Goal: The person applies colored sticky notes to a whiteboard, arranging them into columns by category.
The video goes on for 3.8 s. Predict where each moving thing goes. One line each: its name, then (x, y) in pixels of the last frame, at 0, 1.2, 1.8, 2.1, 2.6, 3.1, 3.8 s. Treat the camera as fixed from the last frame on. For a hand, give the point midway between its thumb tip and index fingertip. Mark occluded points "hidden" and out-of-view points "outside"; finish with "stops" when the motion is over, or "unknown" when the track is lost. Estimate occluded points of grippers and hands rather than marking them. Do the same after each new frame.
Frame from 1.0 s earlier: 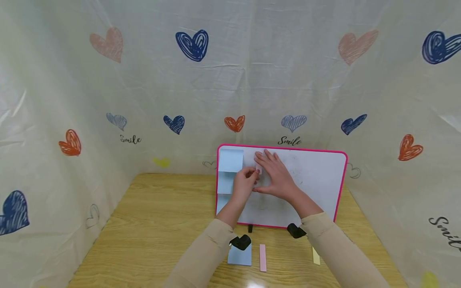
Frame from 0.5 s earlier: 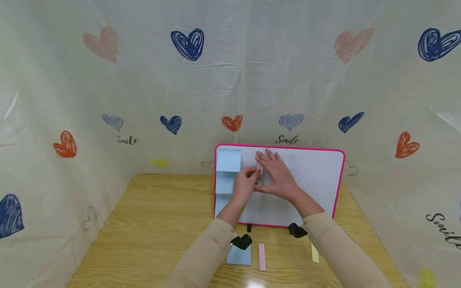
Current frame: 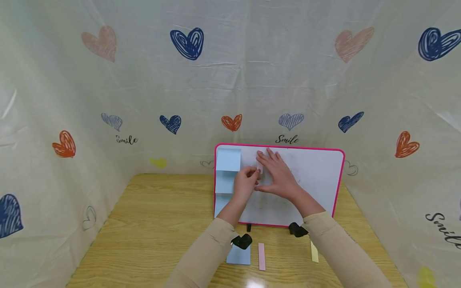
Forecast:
left hand: (259, 171) (261, 187) (261, 207) (261, 223) (261, 241) (259, 254) (259, 257)
right hand: (254, 174) (264, 184) (267, 207) (269, 221) (264, 242) (264, 253) (260, 259)

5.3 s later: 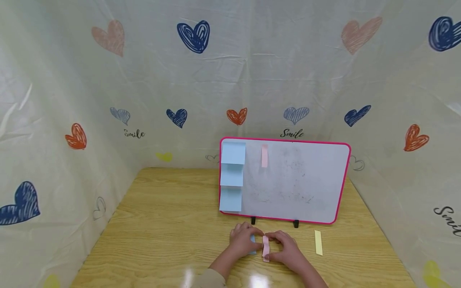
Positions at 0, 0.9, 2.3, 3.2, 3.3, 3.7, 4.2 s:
pink sticky note strip: (266, 247) (266, 242) (271, 236) (273, 235) (273, 235) (275, 233) (278, 228)
right hand: (263, 249) (265, 247) (269, 240) (271, 239) (272, 238) (273, 236) (276, 229)

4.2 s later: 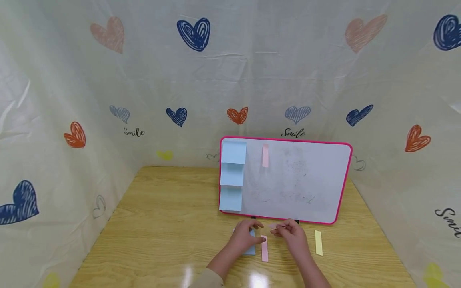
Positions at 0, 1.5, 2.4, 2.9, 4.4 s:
pink sticky note strip: (278, 228) (266, 192) (263, 180) stops
left hand: (263, 237) (265, 203) (263, 191) (262, 192) (263, 196)
right hand: (277, 229) (265, 200) (260, 193) (258, 193) (263, 193)

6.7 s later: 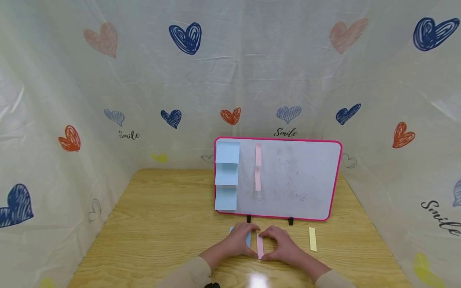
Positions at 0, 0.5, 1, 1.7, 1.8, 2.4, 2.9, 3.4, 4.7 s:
pink sticky note strip: (260, 246) (260, 246) (260, 246) (260, 245) (260, 245) (260, 242) (261, 238) (262, 236) (265, 232)
right hand: (258, 251) (257, 250) (257, 249) (257, 249) (257, 250) (257, 248) (259, 245) (260, 242) (263, 236)

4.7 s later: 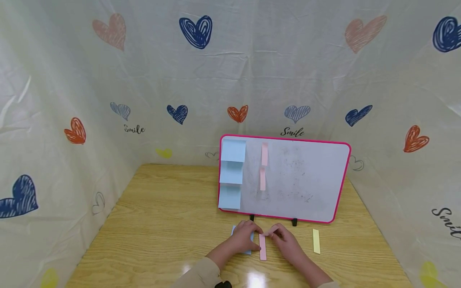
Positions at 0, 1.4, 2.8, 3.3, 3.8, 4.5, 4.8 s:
pink sticky note strip: (269, 233) (263, 214) (262, 206) stops
left hand: (260, 245) (261, 226) (260, 214) stops
right hand: (267, 236) (261, 223) (258, 221) stops

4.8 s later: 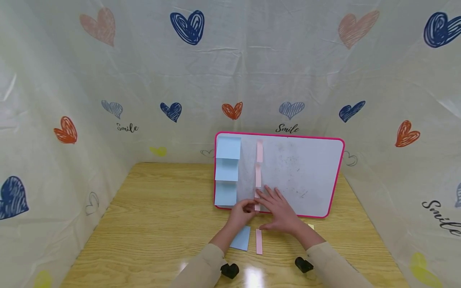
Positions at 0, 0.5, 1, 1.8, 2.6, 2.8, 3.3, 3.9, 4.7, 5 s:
narrow yellow sticky note pad: (311, 227) (311, 227) (311, 227) (311, 227) (311, 237) (309, 237) (299, 238) (287, 239) (275, 240) (273, 241)
left hand: (257, 210) (258, 215) (265, 220) (279, 233) (283, 239) (282, 238) (278, 236) (275, 237) stops
right hand: (255, 215) (256, 216) (270, 222) (302, 234) (308, 240) (306, 240) (296, 241) (284, 241) (274, 241) (274, 240)

